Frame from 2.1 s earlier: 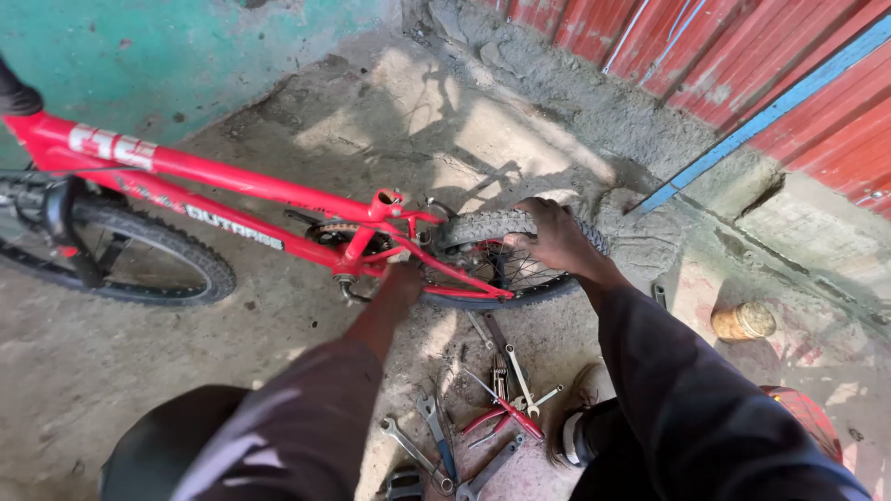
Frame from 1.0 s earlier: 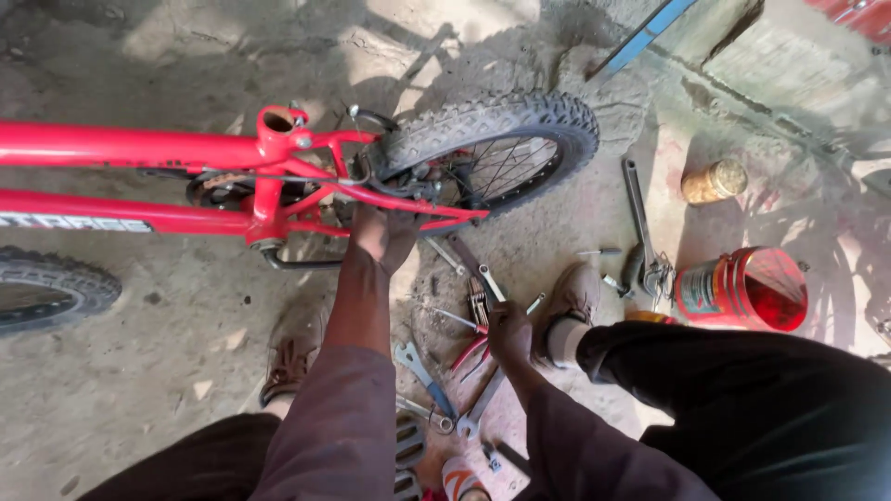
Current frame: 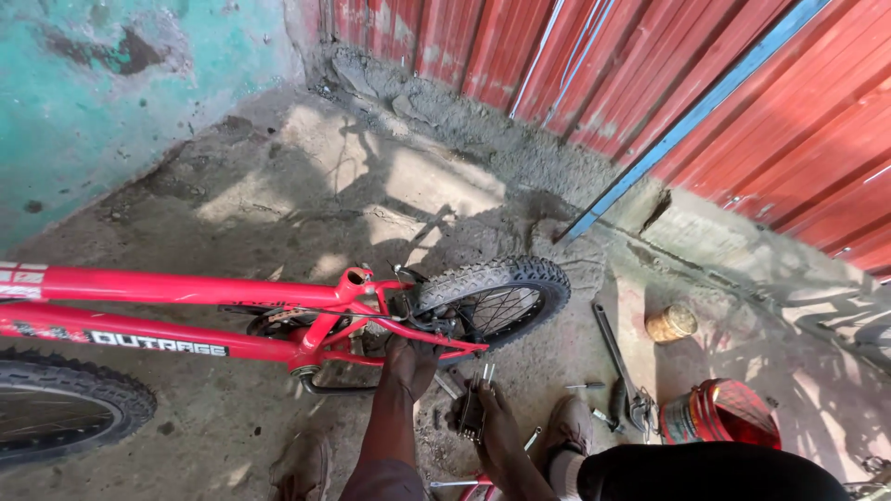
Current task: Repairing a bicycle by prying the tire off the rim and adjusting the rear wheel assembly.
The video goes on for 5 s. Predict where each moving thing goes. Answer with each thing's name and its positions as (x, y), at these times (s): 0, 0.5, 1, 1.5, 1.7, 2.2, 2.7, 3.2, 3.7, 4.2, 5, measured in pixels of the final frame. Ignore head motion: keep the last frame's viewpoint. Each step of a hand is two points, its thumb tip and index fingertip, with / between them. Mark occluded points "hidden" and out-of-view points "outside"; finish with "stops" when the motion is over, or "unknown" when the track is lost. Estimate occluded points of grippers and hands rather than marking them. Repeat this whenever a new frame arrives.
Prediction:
folding hex key multi-tool: (472, 411) (467, 420) (457, 443) (439, 442) (440, 441) (471, 448) (508, 416) (496, 382) (499, 394) (497, 400) (497, 413)
right hand: (484, 386)/(466, 385) (470, 399)/(466, 393) (460, 409)/(456, 412) (441, 410)/(443, 402) (433, 410)/(439, 398) (472, 414)/(466, 413) (503, 377)/(492, 375) (480, 346)/(480, 335) (470, 365)/(478, 350) (468, 372)/(481, 357) (476, 385)/(475, 374)

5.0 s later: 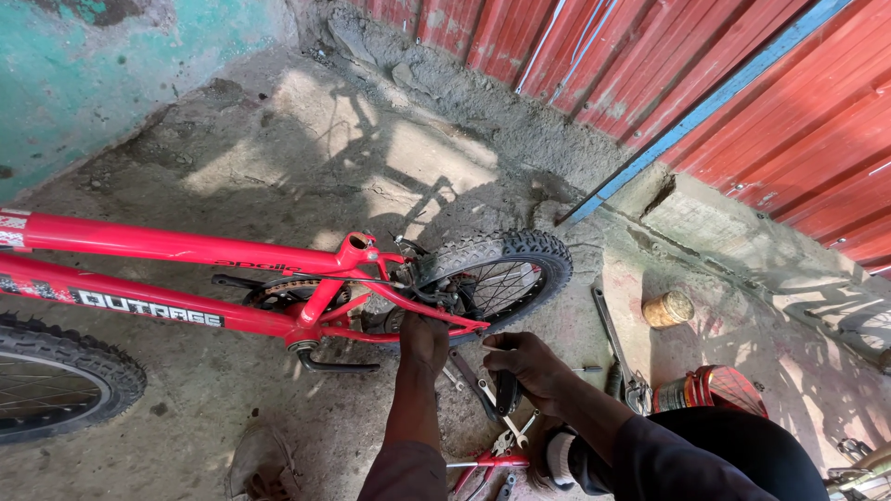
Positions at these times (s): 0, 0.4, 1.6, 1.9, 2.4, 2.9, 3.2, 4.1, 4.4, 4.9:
folding hex key multi-tool: (505, 388) (501, 381) (501, 388) (514, 386) (487, 438) (461, 412) (448, 374) (453, 364) (448, 367) (448, 359)
left hand: (419, 296)/(429, 293) (421, 300)/(429, 296) (424, 302)/(437, 288) (417, 299)/(431, 291) (416, 299)/(429, 294) (429, 311)/(432, 305) (430, 317)/(444, 321) (429, 310)/(448, 315) (428, 308)/(451, 301) (428, 308)/(453, 305)
right hand: (484, 361)/(483, 350) (494, 343)/(486, 352) (490, 354)/(493, 349) (509, 343)/(496, 352) (504, 413)/(487, 417) (464, 384)/(450, 380) (457, 343)/(443, 348) (458, 333)/(441, 337) (440, 345)/(441, 339) (435, 349)/(430, 341)

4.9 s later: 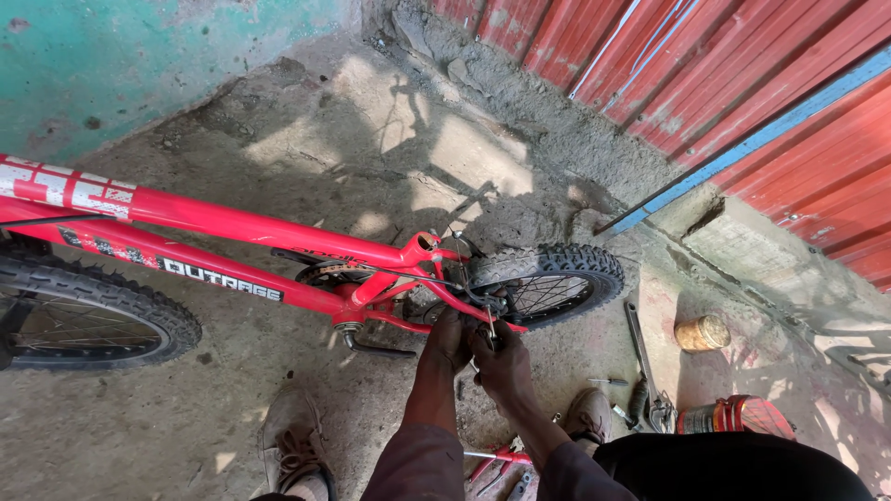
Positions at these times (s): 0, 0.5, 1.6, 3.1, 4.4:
left hand: (469, 298)/(493, 298) (467, 295)/(490, 304) (464, 292)/(478, 302) (461, 292)/(471, 295) (474, 303)/(494, 294)
right hand: (476, 338)/(470, 330) (490, 335)/(478, 335) (473, 342)/(471, 347) (491, 346)/(488, 321) (522, 335)/(485, 332)

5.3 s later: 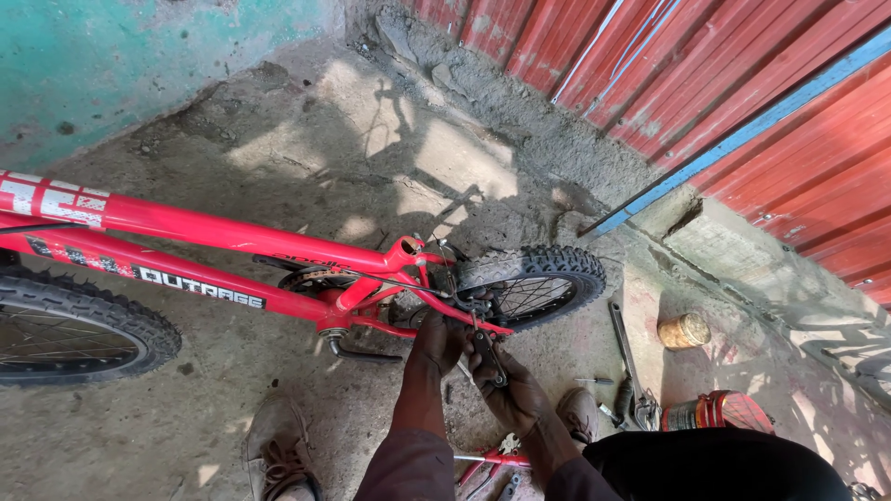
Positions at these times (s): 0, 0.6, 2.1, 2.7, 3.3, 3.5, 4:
folding hex key multi-tool: (489, 359) (472, 350) (477, 346) (475, 350) (475, 357) stops
left hand: (456, 305)/(476, 310) (456, 301)/(469, 297) (459, 300)/(465, 300) (452, 299)/(469, 305) (449, 291)/(471, 310) (458, 298)/(462, 306) (459, 288)/(463, 291)
right hand: (500, 346)/(472, 338) (461, 357)/(473, 332) (466, 349)/(473, 321) (475, 342)/(465, 330) (487, 333)/(467, 330) (478, 327)/(464, 341) (485, 322)/(469, 341)

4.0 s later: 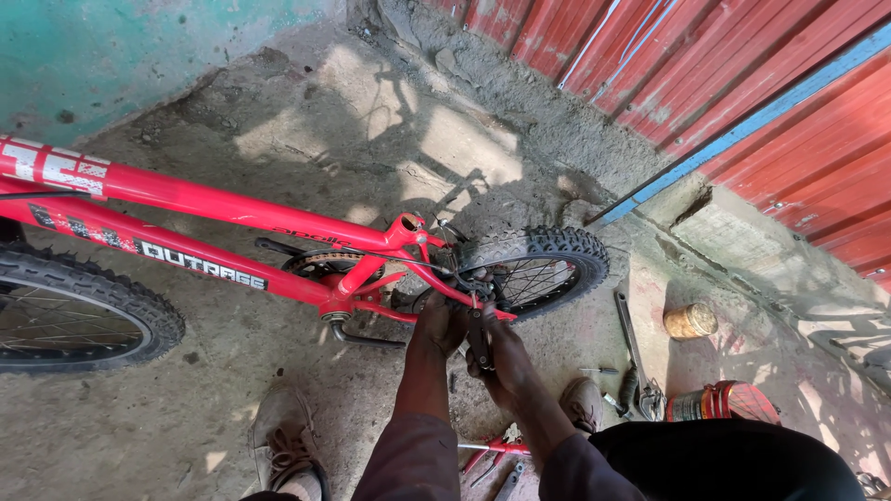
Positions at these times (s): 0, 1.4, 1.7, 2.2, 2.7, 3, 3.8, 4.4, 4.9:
folding hex key multi-tool: (479, 344) (480, 330) (480, 320) (478, 324) (476, 323) (473, 333) (478, 326) (480, 337) (490, 337)
right hand: (490, 306)/(473, 326) (472, 313)/(481, 313) (475, 312)/(479, 314) (463, 321)/(475, 299) (474, 327)/(476, 305) (477, 311)/(472, 305) (464, 318)/(476, 301) (485, 312)/(471, 302) (496, 312)/(475, 304)

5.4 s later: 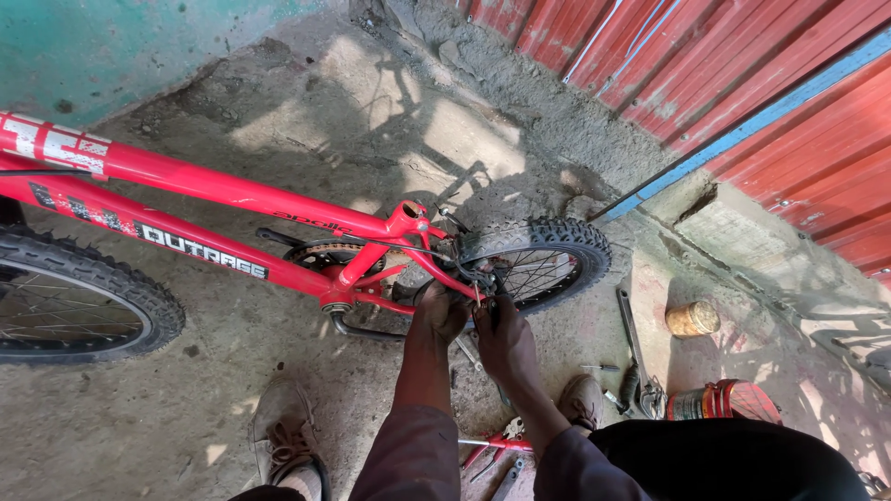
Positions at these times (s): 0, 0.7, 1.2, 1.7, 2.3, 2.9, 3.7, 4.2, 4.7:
folding hex key multi-tool: (486, 315) (485, 330) (483, 329) (486, 325) (485, 329) (484, 331) (482, 334) stops
left hand: (461, 265)/(462, 271) (470, 270)/(469, 273) (463, 272)/(468, 272) (468, 268)/(475, 268) (466, 271)/(469, 277) (470, 268)/(471, 276) (465, 280)/(470, 293) (468, 272)/(468, 284) (462, 275)/(477, 276)
right hand: (479, 310)/(487, 313) (497, 296)/(482, 314) (493, 299)/(482, 310) (486, 295)/(479, 304) (498, 294)/(482, 310) (496, 290)/(476, 315) (490, 293)/(475, 316) (488, 303)/(469, 314) (469, 307)/(472, 310)

